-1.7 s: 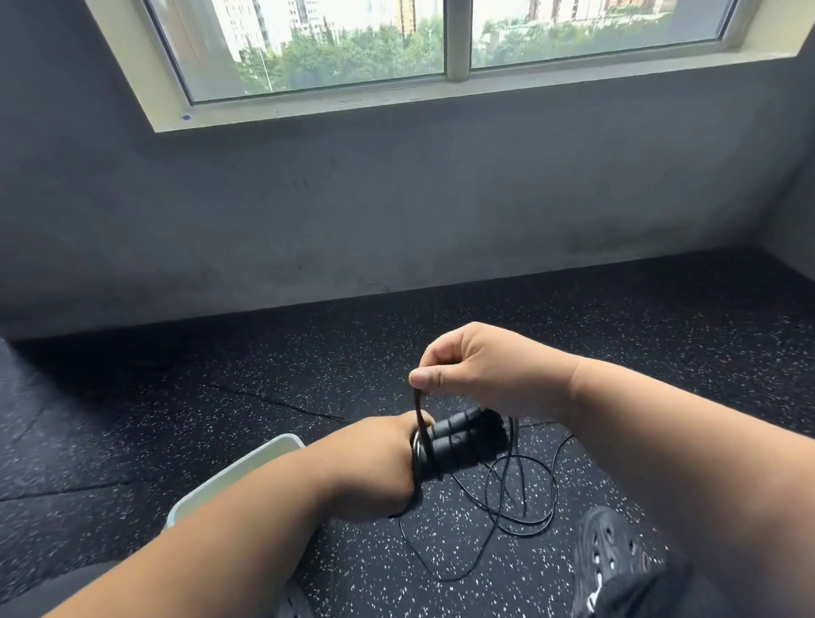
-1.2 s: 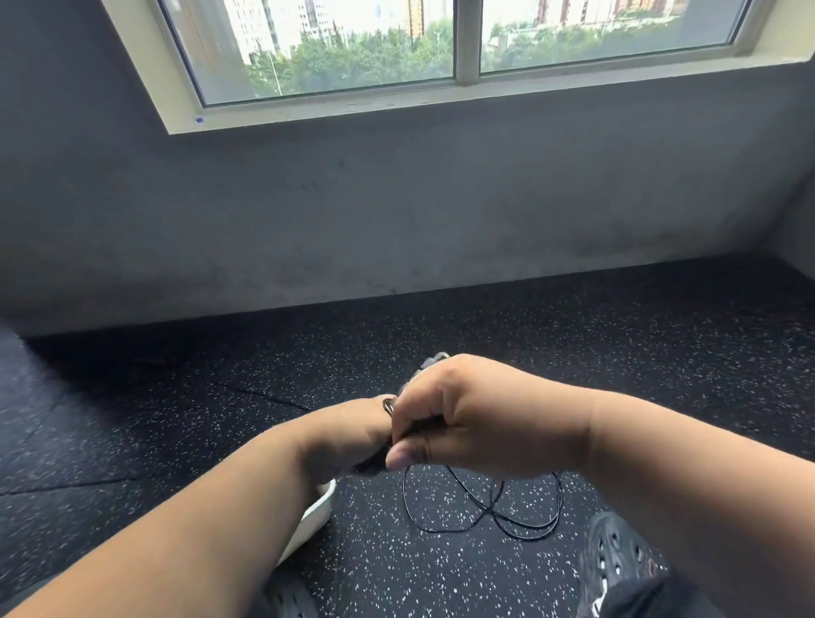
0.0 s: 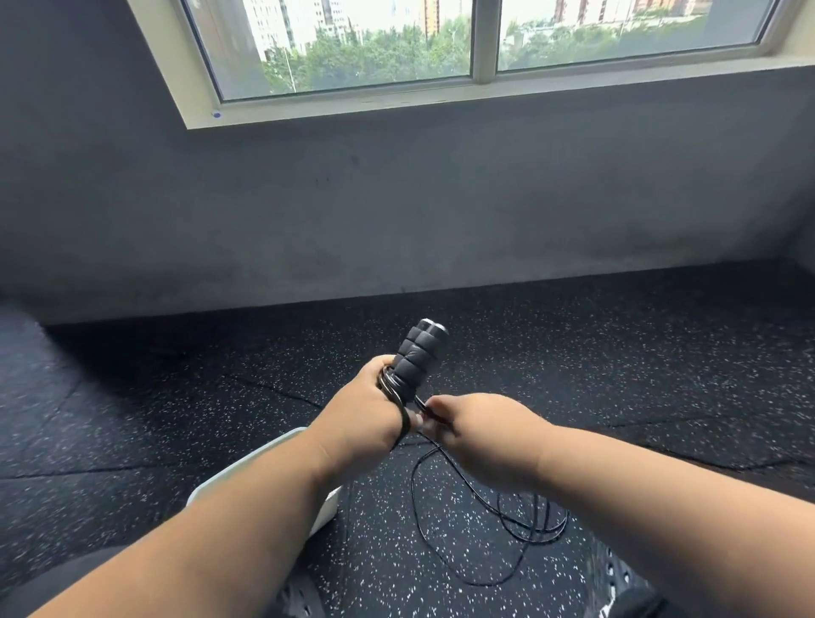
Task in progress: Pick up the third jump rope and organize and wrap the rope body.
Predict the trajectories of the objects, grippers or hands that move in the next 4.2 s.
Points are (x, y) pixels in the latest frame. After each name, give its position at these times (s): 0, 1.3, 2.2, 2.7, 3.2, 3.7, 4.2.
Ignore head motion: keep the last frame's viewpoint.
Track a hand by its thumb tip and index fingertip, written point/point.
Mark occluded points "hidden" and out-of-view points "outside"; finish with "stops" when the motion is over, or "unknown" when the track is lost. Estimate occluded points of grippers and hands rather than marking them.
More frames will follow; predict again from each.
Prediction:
black jump rope with foam handles: (406, 373) (449, 398) (431, 442) (467, 488) (398, 367) (419, 415) (439, 485)
left hand: (422, 421)/(415, 370) (462, 459)/(460, 376) (407, 459)/(440, 420) (433, 488)/(458, 473) (410, 429)/(408, 396) (414, 479)/(423, 460) (419, 535)/(452, 526)
right hand: (420, 425)/(443, 432) (451, 383)/(482, 395) (451, 451)/(474, 433) (440, 475)/(460, 469) (443, 413)/(472, 416) (451, 424)/(454, 415) (426, 374)/(435, 388)

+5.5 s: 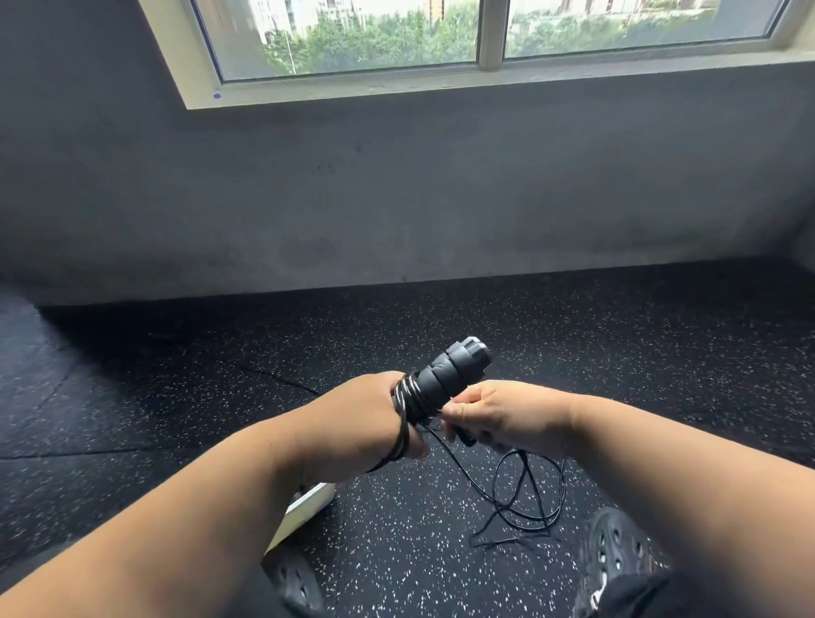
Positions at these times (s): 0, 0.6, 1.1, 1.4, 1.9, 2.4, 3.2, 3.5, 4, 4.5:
black jump rope with foam handles: (423, 391) (406, 397) (424, 438) (410, 414) (460, 456) (415, 372) (417, 442) (442, 460) (440, 434) (401, 407)
left hand: (421, 449)/(439, 426) (385, 412)/(401, 383) (421, 457)/(417, 427) (403, 463)/(411, 440) (449, 498)/(475, 441) (437, 426)/(435, 361) (421, 491)/(437, 447) (440, 511)/(457, 450) (440, 495)/(466, 438) (380, 434)/(407, 383)
right hand: (437, 409)/(449, 441) (442, 432)/(467, 443) (429, 474)/(452, 492) (440, 442)/(459, 461) (450, 399)/(478, 419) (437, 392)/(453, 429) (433, 452)/(437, 454) (435, 432)/(449, 435) (445, 386)/(454, 408) (432, 440)/(444, 440)

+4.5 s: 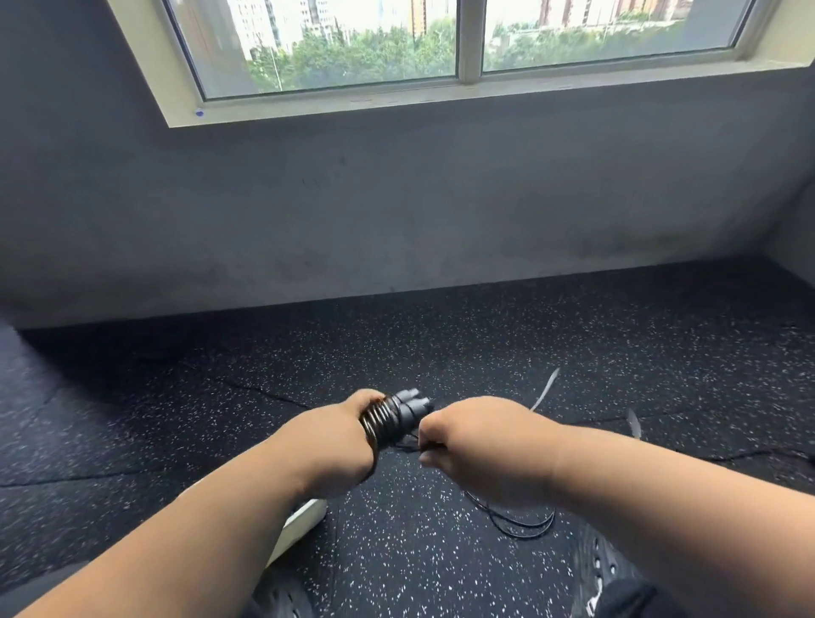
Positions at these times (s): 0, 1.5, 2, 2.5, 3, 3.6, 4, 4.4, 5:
black jump rope with foam handles: (386, 420) (458, 474) (431, 424) (393, 407) (472, 514) (440, 410) (426, 402) (436, 408) (507, 566)
left hand: (365, 450)/(392, 396) (457, 519)/(484, 433) (445, 472)/(455, 392) (393, 441)/(393, 370) (459, 556)/(462, 509) (457, 471)/(467, 395) (462, 442)/(426, 370) (454, 463)/(449, 373) outside/(514, 537)
right hand: (416, 454)/(429, 452) (442, 405)/(457, 414) (449, 385)/(464, 402) (438, 493)/(435, 485) (431, 485)/(448, 474) (456, 398)/(453, 402) (436, 434)/(447, 439) (455, 388)/(447, 388) (410, 406)/(440, 414)

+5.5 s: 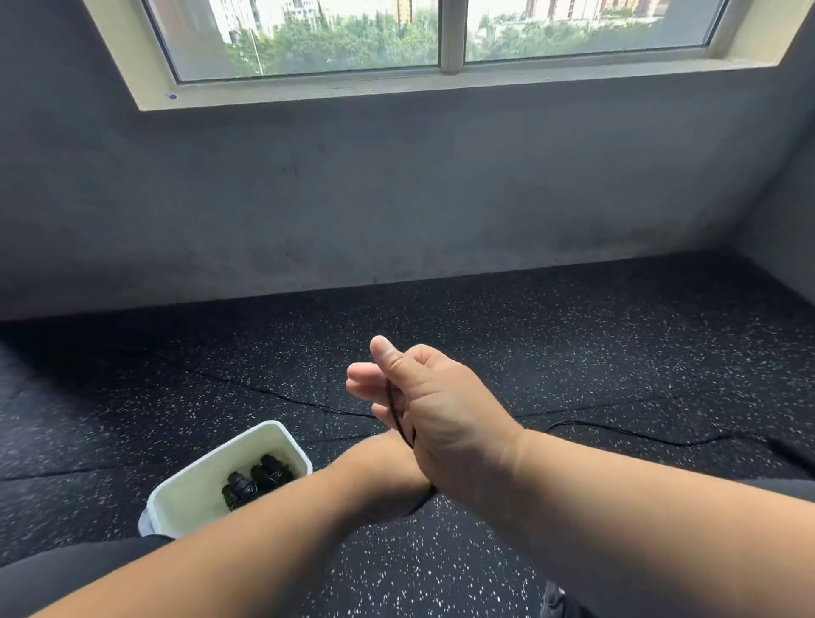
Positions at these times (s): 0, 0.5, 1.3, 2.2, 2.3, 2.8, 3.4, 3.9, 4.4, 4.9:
black jump rope with foam handles: (418, 491) (348, 350) (390, 388) (356, 350) (356, 349) (357, 349) (362, 344) (355, 341) (357, 324) (351, 337)
left hand: (425, 454)/(422, 451) (373, 383)/(362, 377) (394, 416)/(394, 359) (394, 354)/(356, 328) (397, 352)/(362, 331) (401, 352)/(366, 337) (410, 352)/(363, 329) (412, 347)/(355, 323) (418, 346)/(355, 307) (416, 361)/(371, 332)
right hand: (370, 342)/(390, 367) (431, 390)/(431, 390) (407, 425)/(438, 440) (381, 414)/(387, 406) (380, 419)/(387, 406) (389, 409)/(400, 396) (403, 394)/(403, 372) (402, 381)/(401, 364) (403, 375)/(396, 347) (399, 387)/(382, 359)

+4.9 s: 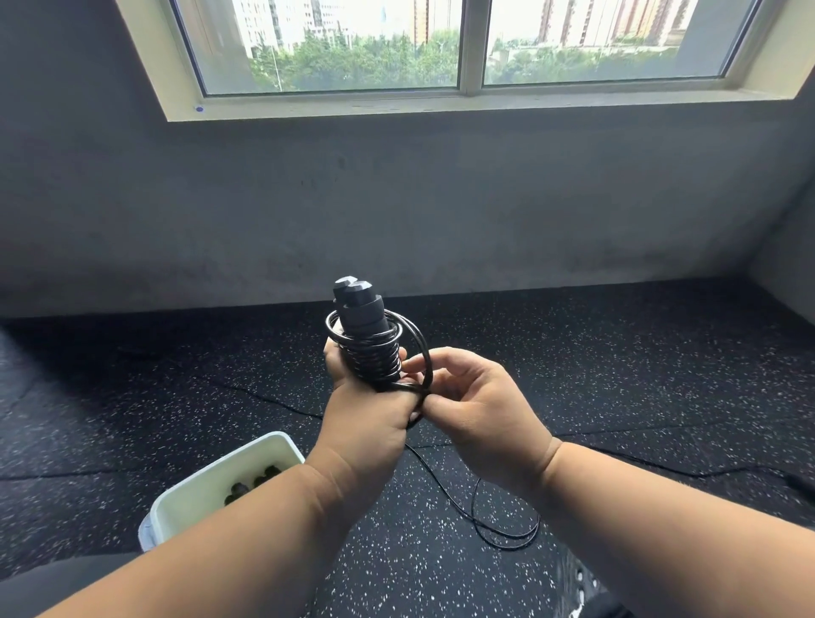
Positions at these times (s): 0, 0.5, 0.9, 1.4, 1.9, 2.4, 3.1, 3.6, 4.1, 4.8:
black jump rope with foam handles: (372, 353) (376, 346) (369, 349) (370, 357) (382, 354) (375, 346) (367, 328) (368, 332) (376, 338) (360, 335)
left hand: (437, 380)/(390, 348) (438, 380)/(380, 341) (418, 380)/(357, 333) (420, 397)/(357, 340) (423, 403)/(372, 331) (427, 383)/(384, 328) (405, 359)/(392, 325) (414, 366)/(406, 334) (415, 381)/(412, 354) (403, 368)/(411, 361)
right hand: (418, 405)/(403, 376) (426, 401)/(410, 370) (418, 403)/(396, 375) (410, 415)/(398, 392) (414, 420)/(401, 394) (417, 404)/(403, 375) (407, 384)/(418, 354) (421, 391)/(408, 386) (421, 401)/(411, 394) (411, 388)/(409, 388)

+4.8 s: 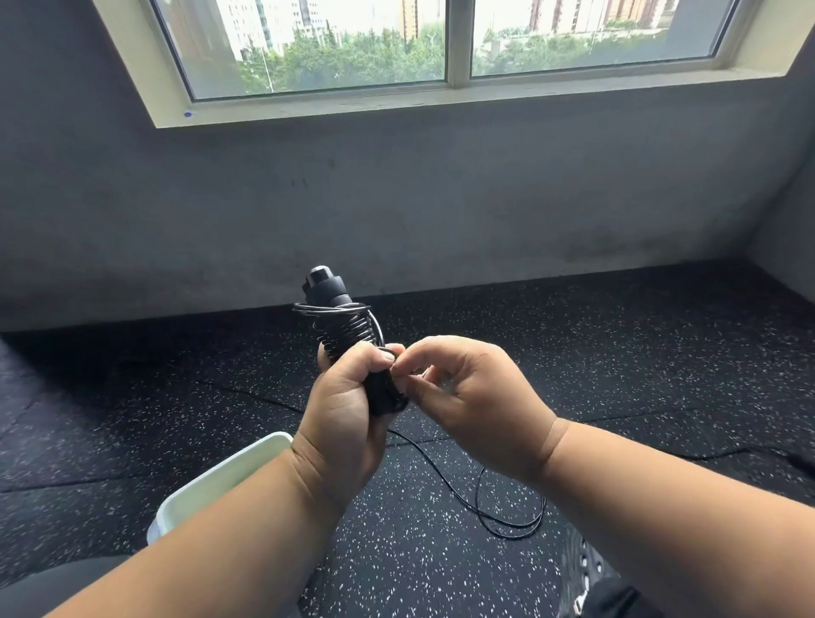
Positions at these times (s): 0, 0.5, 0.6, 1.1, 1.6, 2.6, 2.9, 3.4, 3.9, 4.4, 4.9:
black jump rope with foam handles: (348, 334) (349, 333) (351, 334) (347, 322) (348, 318) (350, 325) (377, 349) (451, 398) (480, 432) (420, 387) (395, 389)
left hand: (391, 364)/(400, 358) (393, 360)/(376, 332) (388, 362)/(380, 340) (379, 351)/(347, 294) (377, 342)/(335, 290) (371, 357)/(329, 281) (393, 383)/(364, 297) (444, 443)/(456, 341) (470, 476)/(488, 364) (442, 440)/(423, 340) (441, 414)/(375, 351)
right hand: (400, 384)/(398, 384) (390, 379)/(401, 391) (387, 379)/(400, 397) (392, 365)/(400, 389) (401, 349)/(408, 373) (418, 406)/(454, 411) (462, 352)/(461, 355) (485, 339)/(481, 330) (475, 349)/(477, 340) (444, 322)/(422, 314) (418, 381)/(405, 356)

